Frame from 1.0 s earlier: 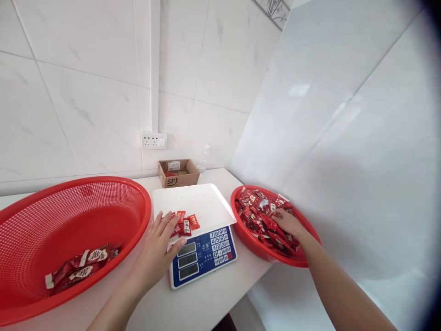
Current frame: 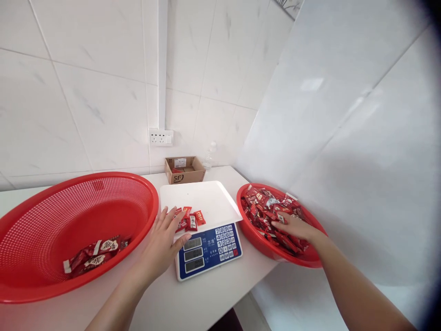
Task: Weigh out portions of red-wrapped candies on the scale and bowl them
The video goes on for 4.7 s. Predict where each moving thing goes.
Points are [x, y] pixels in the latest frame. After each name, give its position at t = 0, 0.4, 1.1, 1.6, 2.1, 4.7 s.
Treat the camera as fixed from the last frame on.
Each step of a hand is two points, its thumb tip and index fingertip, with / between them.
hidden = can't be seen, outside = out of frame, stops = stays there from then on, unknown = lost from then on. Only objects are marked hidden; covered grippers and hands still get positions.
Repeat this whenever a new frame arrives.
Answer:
round red plastic basket: [77, 232] [77, 232] [77, 232] [77, 232] [77, 232] [110, 223]
large red snack packet with cartoon print: hidden [283, 209] [213, 255] [194, 206] [192, 217] [191, 214]
left hand: [187, 231]/[185, 212] [189, 231]/[189, 212] [211, 269]/[210, 253] [182, 232]/[181, 208] [186, 236]/[183, 210] [136, 230]/[126, 211]
right hand: [275, 221]/[276, 212] [288, 203]/[284, 194] [222, 245]/[209, 250] [197, 208]/[193, 198] [190, 232]/[187, 208] [222, 292]/[215, 290]

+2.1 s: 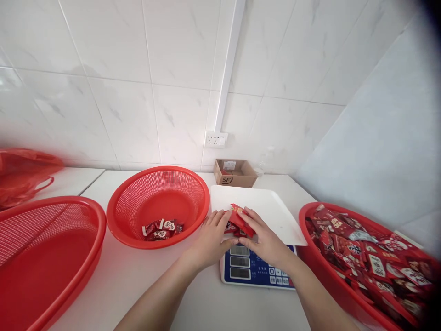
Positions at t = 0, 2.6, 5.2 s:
round red plastic basket: [159, 206] [175, 206] [143, 187]
left hand: [237, 239]/[235, 212] [194, 218]/[187, 200] [134, 210]/[135, 201]
right hand: [239, 236]/[237, 211] [273, 317]/[262, 310] unknown

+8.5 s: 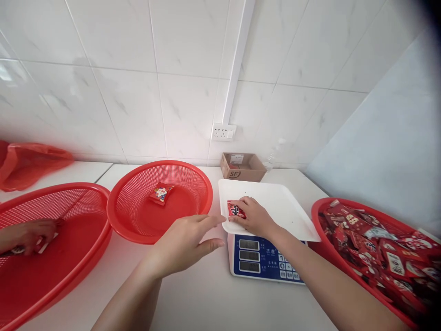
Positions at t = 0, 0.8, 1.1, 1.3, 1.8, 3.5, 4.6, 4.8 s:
bunch of small red and orange candies: [237, 211] [212, 180] [177, 207] stops
handful of small red and white candies: hidden hidden hidden hidden hidden hidden [261, 212] [242, 214]
red snack packet with yellow mark: hidden hidden hidden hidden hidden hidden [279, 223] [263, 219]
left hand: [222, 239]/[226, 220] [224, 254]/[232, 232] [217, 243]/[224, 223] [207, 234]/[214, 216] unknown
right hand: [230, 216]/[229, 203] [204, 171]/[206, 183] [190, 179]/[188, 183] [210, 181]/[201, 186] [360, 248]/[351, 229] [374, 275]/[356, 242] [255, 211]/[253, 201] [240, 208]/[235, 201]

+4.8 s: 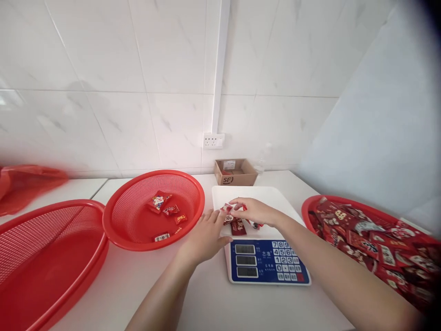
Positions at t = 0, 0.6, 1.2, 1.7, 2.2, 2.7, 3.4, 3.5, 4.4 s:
red snack packet with yellow mark: [255, 222] [263, 215] [250, 218] stops
left hand: [231, 238]/[228, 213] [231, 241]/[231, 219] [231, 241]/[231, 218] [231, 242]/[230, 218] [231, 240]/[226, 213] [234, 223]/[232, 205] [234, 221]/[231, 206] [234, 221]/[231, 207] [227, 222]/[226, 203]
right hand: [232, 213]/[228, 206] [259, 206]/[260, 196] [248, 215]/[242, 210] [249, 214]/[240, 211] [224, 209]/[218, 214] [322, 236]/[311, 222] [371, 243]/[373, 240] [373, 238]/[376, 237] [241, 202]/[236, 200]

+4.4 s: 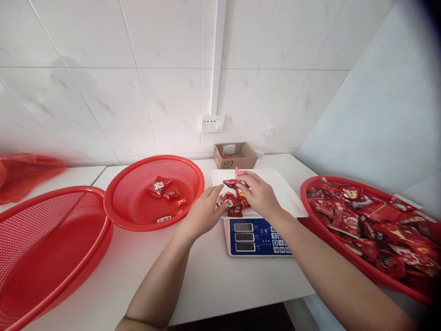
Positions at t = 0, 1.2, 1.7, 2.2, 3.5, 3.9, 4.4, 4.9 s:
crimson candy packet with silver edge: [233, 185] [210, 180] [210, 181] [212, 181] [215, 182] stops
small pink and red candy: [240, 175] [232, 194] stops
left hand: [226, 203]/[226, 185] [215, 188]/[208, 176] [217, 187]/[209, 175] [217, 187]/[208, 174] [220, 189]/[212, 176] stops
right hand: [240, 183]/[235, 182] [306, 209]/[299, 202] [347, 233]/[352, 227] [342, 230]/[351, 227] [350, 233]/[354, 218] [342, 235]/[330, 222] unknown

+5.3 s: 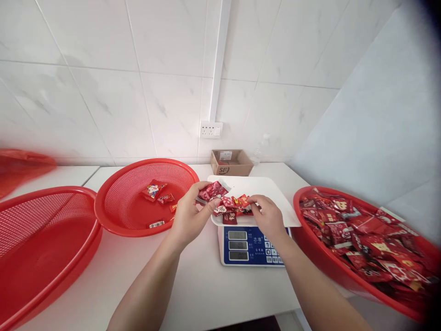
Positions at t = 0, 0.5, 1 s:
crimson candy packet with silver edge: [213, 191] [210, 187] [257, 266]
left hand: [217, 198]/[212, 185] [215, 197]/[207, 182] [264, 286]/[258, 261]
right hand: [254, 203]/[247, 203] [283, 234]/[276, 231] [282, 285]/[264, 267]

